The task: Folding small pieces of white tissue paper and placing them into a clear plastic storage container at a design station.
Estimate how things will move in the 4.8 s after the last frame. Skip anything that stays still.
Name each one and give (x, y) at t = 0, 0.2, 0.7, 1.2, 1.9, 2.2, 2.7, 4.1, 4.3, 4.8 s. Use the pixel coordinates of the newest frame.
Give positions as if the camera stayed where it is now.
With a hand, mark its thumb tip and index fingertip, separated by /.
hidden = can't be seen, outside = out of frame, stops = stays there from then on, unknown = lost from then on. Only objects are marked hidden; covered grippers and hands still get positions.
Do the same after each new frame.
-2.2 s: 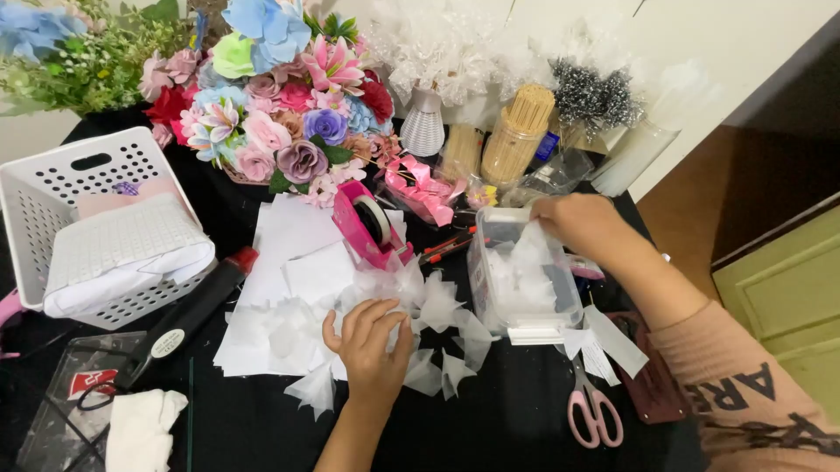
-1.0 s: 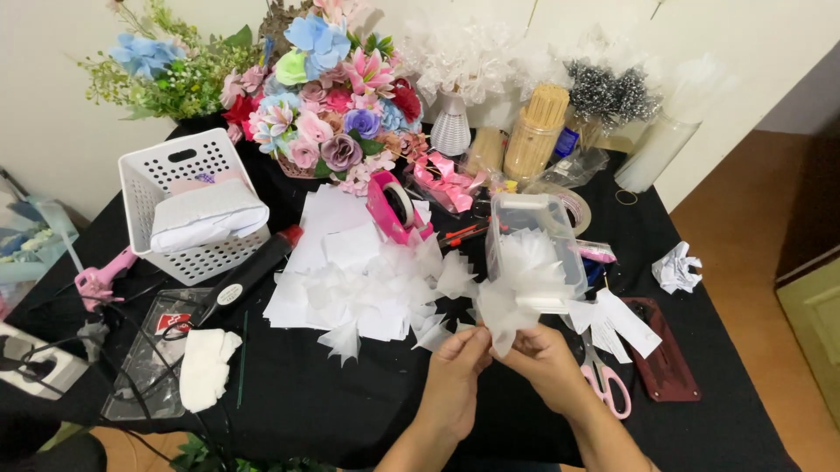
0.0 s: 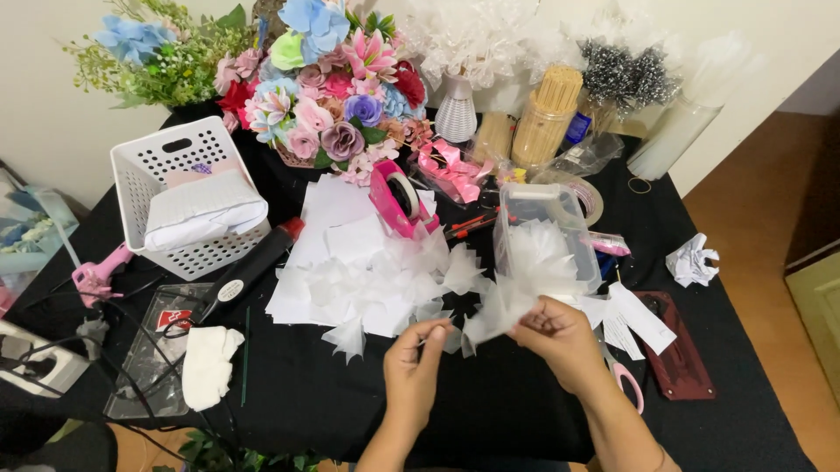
folded white tissue piece: (499, 311) (465, 281) (455, 273) (471, 295) (471, 295) hidden hidden hidden hidden hidden
folded white tissue piece: hidden hidden hidden hidden (555, 215) (517, 294) (482, 313) (489, 339) (497, 356) (482, 357)
left hand: (440, 329)/(451, 323) (435, 326)/(427, 305) (425, 296)/(427, 286) (413, 297)/(419, 289) (430, 297)/(428, 283) (519, 321)/(499, 283) (473, 309)/(476, 319) (477, 342)/(480, 337) (482, 355)/(485, 352) (467, 353)/(470, 351)
right hand: (510, 329)/(517, 328) (475, 314)/(484, 306) (458, 309)/(461, 289) (527, 237)/(513, 224) (575, 190)/(566, 183) (533, 271)/(520, 258) (479, 337)/(497, 292) (546, 312)/(512, 301) (500, 344)/(484, 308) (487, 353)/(477, 307)

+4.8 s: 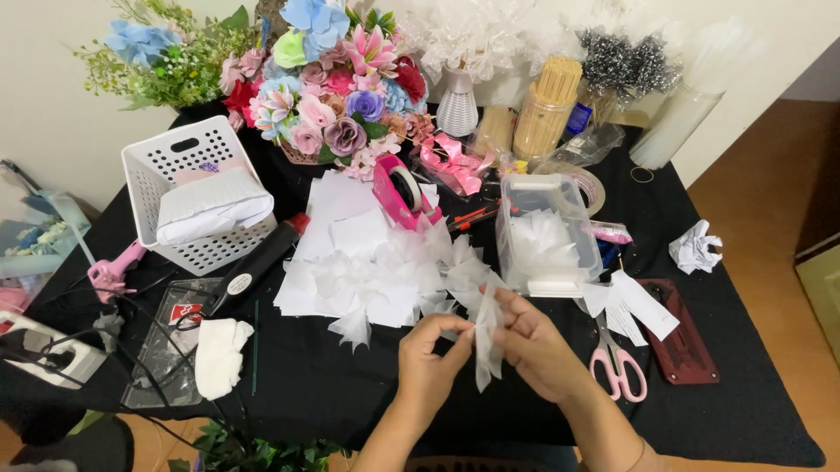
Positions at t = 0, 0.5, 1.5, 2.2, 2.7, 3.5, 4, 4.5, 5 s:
folded white tissue piece: (487, 336) (474, 310) (495, 330) (511, 307) (510, 297) (509, 317) (502, 316) (498, 329) (450, 318)
left hand: (472, 331)/(475, 329) (453, 322)/(456, 323) (468, 336)/(478, 342) (490, 316)/(489, 317) (485, 316)/(489, 322) (485, 326)/(475, 330) (481, 342)/(470, 319) (482, 336)/(481, 334) (478, 321)/(473, 308)
right hand: (491, 331)/(481, 288) (462, 379)/(471, 300) (495, 316)/(494, 319) (492, 329)/(482, 310) (499, 314)/(485, 317) (490, 328)/(488, 318) (491, 328)/(491, 322) (486, 335)/(480, 326) (483, 330)/(477, 320)

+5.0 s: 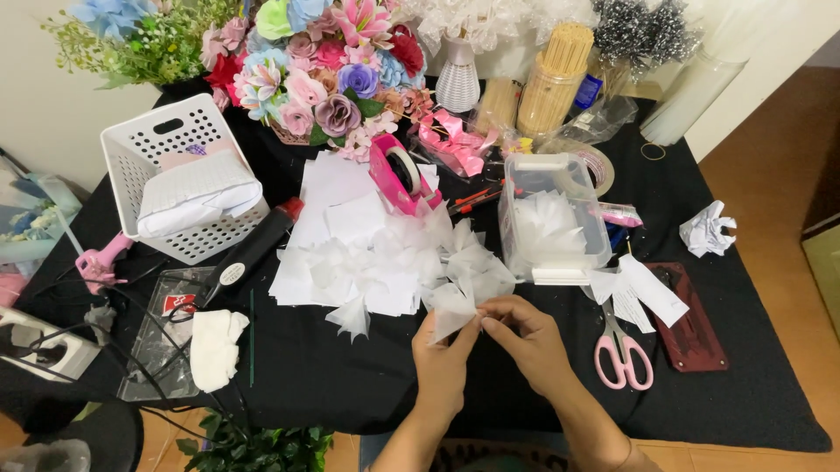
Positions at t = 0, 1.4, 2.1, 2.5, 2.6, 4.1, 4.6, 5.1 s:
folded white tissue piece: (450, 309) (454, 326) (473, 335) (481, 343) (479, 337) (443, 190) (430, 199) (400, 178)
left hand: (479, 314)/(474, 299) (485, 316)/(478, 327) (502, 329)/(497, 324) (504, 338)/(503, 335) (501, 333)/(494, 340) (443, 206)/(440, 204) (442, 205)/(437, 192) (404, 201)/(384, 182)
right hand: (485, 322)/(479, 311) (494, 332)/(490, 324) (513, 327)/(503, 325) (507, 342)/(500, 339) (505, 338)/(502, 335) (449, 217)/(450, 227) (446, 213)/(454, 221) (519, 177)/(521, 169)

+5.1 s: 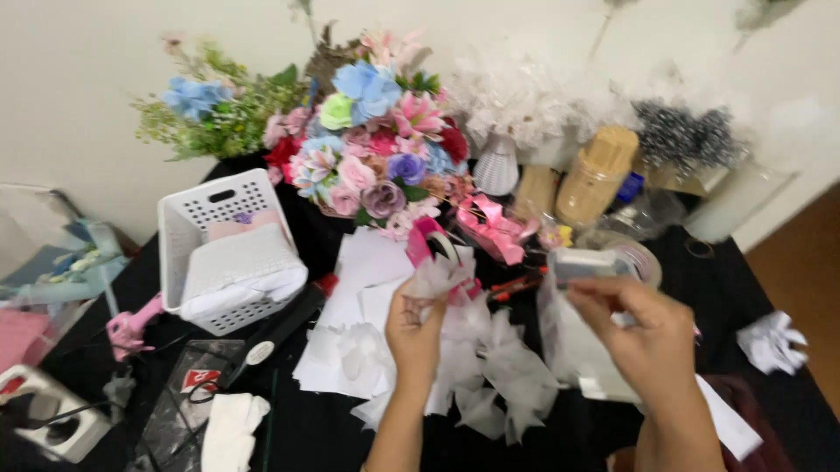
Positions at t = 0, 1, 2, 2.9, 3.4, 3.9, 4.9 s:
flat translucent tissue square: hidden hidden (516, 312) (507, 329) outside outside outside
left hand: (442, 299)/(423, 277) (430, 308)/(429, 283) (513, 337)/(500, 300) (488, 339)/(493, 317) outside/(620, 469) outside/(556, 434) (540, 468)/(545, 450)
right hand: (573, 298)/(575, 289) (570, 300)/(560, 290) (555, 292)/(546, 258) (654, 325)/(671, 283) (647, 467)/(644, 399) outside/(643, 444) (588, 305)/(609, 319)

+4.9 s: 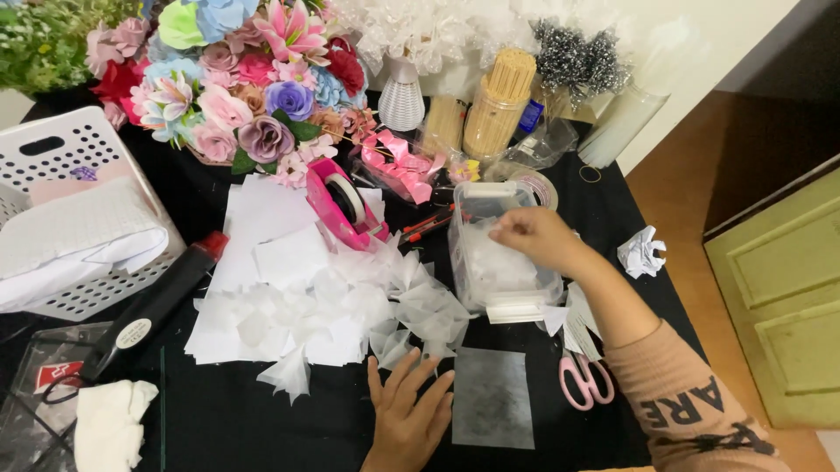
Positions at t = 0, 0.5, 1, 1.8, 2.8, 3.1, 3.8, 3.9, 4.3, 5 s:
folded white tissue piece: (480, 249) (509, 296) (588, 337) (618, 355) (515, 386) (481, 382) (438, 387) (438, 380) (465, 368) (352, 280)
left hand: (450, 392)/(453, 376) (497, 359)/(468, 309) (555, 360)/(554, 350) (586, 378)/(589, 369) (493, 404)/(498, 397) (456, 403)/(450, 412) (435, 416)/(444, 429) (440, 417)/(450, 412) (448, 396)/(443, 405) (345, 305)/(343, 301)
right hand: (491, 233)/(509, 245) (532, 294)/(528, 293) (617, 358)/(626, 326) (767, 397)/(768, 374) (499, 397)/(499, 354) (466, 386)/(469, 353) (447, 405)/(441, 358) (448, 397)/(446, 349) (453, 387)/(463, 354) (498, 235)/(492, 219)

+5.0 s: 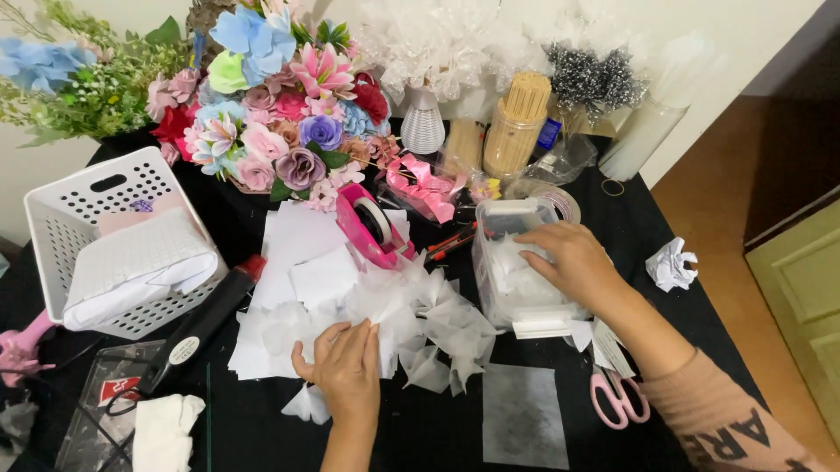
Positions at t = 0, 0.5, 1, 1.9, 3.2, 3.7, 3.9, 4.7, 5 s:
folded white tissue piece: (307, 404) (307, 404) (282, 455) (347, 326) hidden hidden hidden hidden hidden
folded white tissue piece: (512, 257) (510, 242) (560, 283) (410, 324) hidden hidden hidden hidden hidden
folded white tissue piece: hidden hidden hidden hidden hidden (517, 241) (534, 229) (519, 450) (495, 427)
left hand: (375, 328)/(373, 324) (399, 345)/(375, 314) (270, 456)/(272, 437) (341, 361)/(314, 335) (404, 295)/(400, 285) (398, 299)/(403, 295) (409, 304)/(412, 297) (489, 446)/(489, 439) (470, 438)/(472, 429)
right hand: (523, 256)/(516, 241) (523, 238)/(502, 220) (590, 291)/(584, 255) (434, 321)/(415, 299) (518, 247)/(511, 245) (522, 236)/(501, 221) (550, 227)/(540, 203) outside/(489, 437) (544, 444)/(538, 391)

